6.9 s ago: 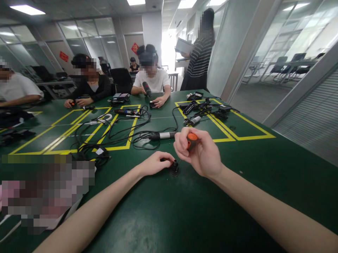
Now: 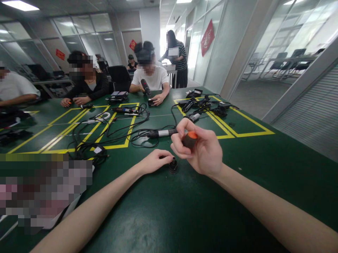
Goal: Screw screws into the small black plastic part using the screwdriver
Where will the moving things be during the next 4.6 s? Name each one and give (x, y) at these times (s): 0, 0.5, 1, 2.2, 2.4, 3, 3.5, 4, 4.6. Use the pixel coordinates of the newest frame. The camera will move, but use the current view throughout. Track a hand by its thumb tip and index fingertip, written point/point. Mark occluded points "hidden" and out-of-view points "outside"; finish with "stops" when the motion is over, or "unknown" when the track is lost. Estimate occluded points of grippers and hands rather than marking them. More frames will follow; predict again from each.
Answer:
right hand: (188, 126)/(185, 140) (187, 124)/(186, 143) (187, 125)/(187, 146) (187, 129)/(186, 139) (184, 126)/(187, 149) (187, 126)/(186, 145) stops

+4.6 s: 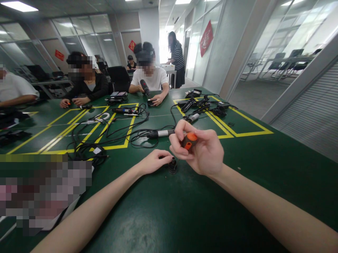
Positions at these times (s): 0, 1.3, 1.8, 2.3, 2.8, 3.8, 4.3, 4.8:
right hand: (189, 129)/(186, 143) (182, 126)/(183, 148) (181, 127)/(183, 150) (183, 125)/(184, 142) (184, 126)/(185, 143) (181, 126)/(185, 146) (183, 126)/(187, 146) (183, 125)/(186, 143)

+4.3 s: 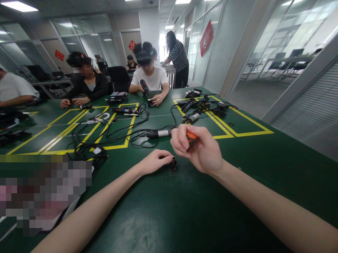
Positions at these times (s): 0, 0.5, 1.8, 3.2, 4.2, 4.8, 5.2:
right hand: (184, 126)/(188, 146) (183, 125)/(187, 143) (188, 129)/(186, 137) (185, 124)/(185, 141) (183, 124)/(187, 145) (187, 121)/(185, 139) (182, 126)/(185, 145)

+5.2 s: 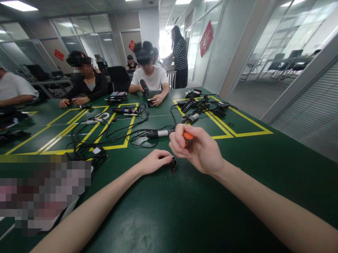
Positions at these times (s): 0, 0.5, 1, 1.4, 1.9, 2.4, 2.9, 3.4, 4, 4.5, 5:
right hand: (182, 125)/(185, 145) (181, 123)/(180, 143) (184, 123)/(185, 143) (185, 126)/(185, 139) (184, 127)/(185, 138) (185, 127)/(185, 139) (185, 128)/(187, 141) (183, 127)/(183, 138) stops

